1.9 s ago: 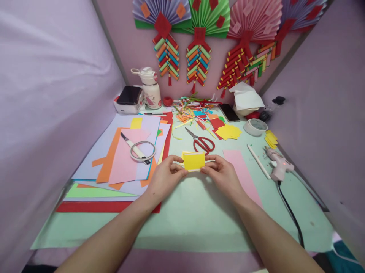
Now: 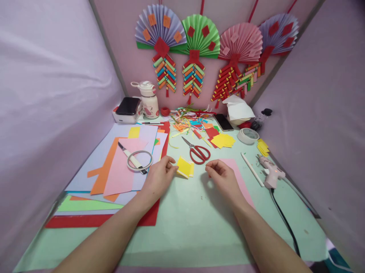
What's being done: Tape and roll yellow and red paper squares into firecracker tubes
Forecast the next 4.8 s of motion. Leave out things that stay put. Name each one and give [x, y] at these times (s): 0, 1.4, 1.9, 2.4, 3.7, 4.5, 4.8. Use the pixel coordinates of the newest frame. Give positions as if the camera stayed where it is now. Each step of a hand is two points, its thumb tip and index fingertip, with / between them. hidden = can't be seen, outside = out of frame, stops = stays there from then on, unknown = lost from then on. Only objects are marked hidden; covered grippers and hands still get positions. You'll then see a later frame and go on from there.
red paper square: [212, 133] [213, 127] [196, 145] [191, 175] [196, 191] [193, 193] [190, 189]
red paper square: hidden hidden hidden [209, 137] [192, 175] [211, 182] [206, 182]
left hand: [177, 167]/[176, 165] [181, 171]/[183, 171] [185, 167]/[181, 156] [185, 175]/[186, 176] [190, 182]/[189, 176] [189, 191]/[190, 185] [201, 218]/[198, 196]
right hand: [207, 167]/[207, 168] [214, 128]/[213, 129] [198, 142]/[202, 151] [205, 138]/[210, 135] [201, 183]/[203, 181] [218, 175]/[215, 169] [211, 186]/[199, 180]

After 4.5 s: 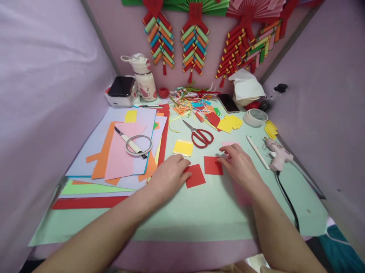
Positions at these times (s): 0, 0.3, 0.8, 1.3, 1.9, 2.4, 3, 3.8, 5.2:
red paper square: [194, 176] [192, 172] [188, 170] stops
red paper square: [213, 165] [208, 165] [207, 165] [210, 165] [208, 170] [209, 170] [216, 163] stops
thin double-sided tape roll: [139, 145] [139, 145] [139, 145] [139, 145] [139, 145] [148, 141] [173, 159] [192, 152] [188, 153]
left hand: [191, 174]/[191, 169] [202, 199]/[200, 179] [201, 194]/[196, 176] [184, 166]/[184, 161] [134, 139]/[134, 134] [147, 133]/[148, 134] [170, 149]/[169, 148] [180, 159]/[183, 147] [181, 157]/[181, 157]
right hand: [220, 158]/[217, 152] [213, 169]/[201, 164] [212, 170]/[200, 162] [223, 153]/[215, 150] [207, 163]/[202, 163] [210, 167]/[205, 161] [189, 159]/[184, 156] [205, 152]/[204, 153] [204, 155]/[202, 153]

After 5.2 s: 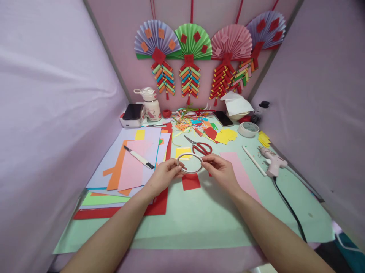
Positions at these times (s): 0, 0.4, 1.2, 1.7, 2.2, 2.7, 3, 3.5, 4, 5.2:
red paper square: [191, 181] [191, 181] [191, 181] [191, 181] [196, 189] [199, 189] stops
thin double-sided tape roll: [190, 163] [192, 164] [189, 165] [185, 164] [180, 165] [183, 169] [182, 170] [181, 183] [179, 197] [180, 200]
left hand: [185, 166]/[184, 166] [181, 165]/[184, 164] [180, 163]/[181, 168] [181, 166]/[183, 168] [188, 174]/[185, 174] [195, 182]/[190, 181] [196, 183]/[190, 182] [191, 176]/[187, 169] [193, 175]/[185, 189] [189, 178]/[182, 188]
right hand: [203, 163]/[201, 161] [203, 161]/[201, 157] [201, 167]/[196, 165] [196, 172]/[192, 164] [199, 191]/[190, 191] [199, 175]/[195, 174] [198, 176]/[195, 176] [204, 171]/[205, 175] [207, 174]/[207, 179] [204, 176]/[206, 180]

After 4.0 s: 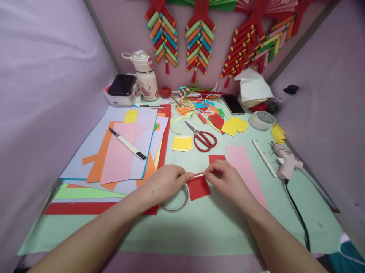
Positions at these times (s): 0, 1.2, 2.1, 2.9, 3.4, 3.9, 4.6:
left hand: [193, 173]/[182, 188] [186, 174]/[178, 186] stops
right hand: [209, 173]/[209, 179] [205, 173]/[207, 178] [204, 173]/[207, 178] [204, 173]/[206, 177] [209, 170]/[213, 174] [202, 182]/[193, 181] [204, 186]/[192, 179]

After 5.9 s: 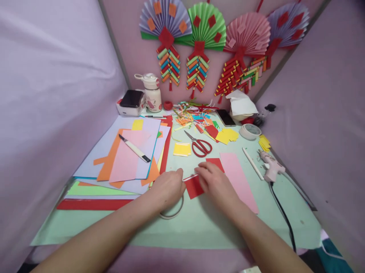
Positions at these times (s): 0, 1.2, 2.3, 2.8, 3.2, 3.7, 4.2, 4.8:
red paper square: [194, 187] [196, 186] [196, 186] [196, 186] [196, 186] [193, 182] [191, 184] [191, 177]
thin double-sided tape roll: [170, 204] [170, 203] [166, 203] [156, 200] [159, 226] [159, 228] [163, 226] [171, 202]
red-handled scissors: [198, 145] [212, 196] [209, 194] [210, 195] [208, 153] stops
left hand: [179, 180]/[179, 181] [179, 181]/[179, 183] [178, 181]/[178, 184] [173, 182]/[171, 186] [182, 218]/[180, 217] [181, 217]/[179, 221] [185, 211]/[181, 215] [186, 185]/[183, 187]
right hand: [202, 174]/[195, 170] [218, 203]/[214, 191] [212, 200]/[208, 192] [217, 202]/[211, 194] [210, 156]/[212, 156] [193, 193]/[186, 185] [187, 192]/[178, 180] [197, 179]/[193, 180]

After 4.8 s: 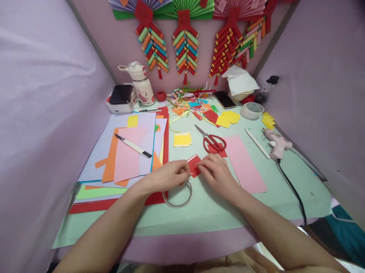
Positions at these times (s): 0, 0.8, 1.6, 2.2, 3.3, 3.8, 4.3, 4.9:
thin double-sided tape roll: [177, 193] [187, 194] [189, 197] [188, 198] [188, 198] [188, 198] [183, 200] [183, 200]
left hand: [190, 174]/[188, 178] [195, 168]/[192, 175] [194, 171]/[193, 174] [194, 172]/[194, 174] [194, 172]/[193, 174] [194, 172]/[193, 174] [193, 176]/[189, 175] [190, 175]/[189, 177]
right hand: [200, 167]/[197, 169] [206, 164]/[207, 168] [207, 164]/[209, 169] [207, 165]/[209, 169] [210, 163]/[209, 166] [208, 179]/[201, 172] [208, 187]/[198, 175] [211, 180]/[200, 169]

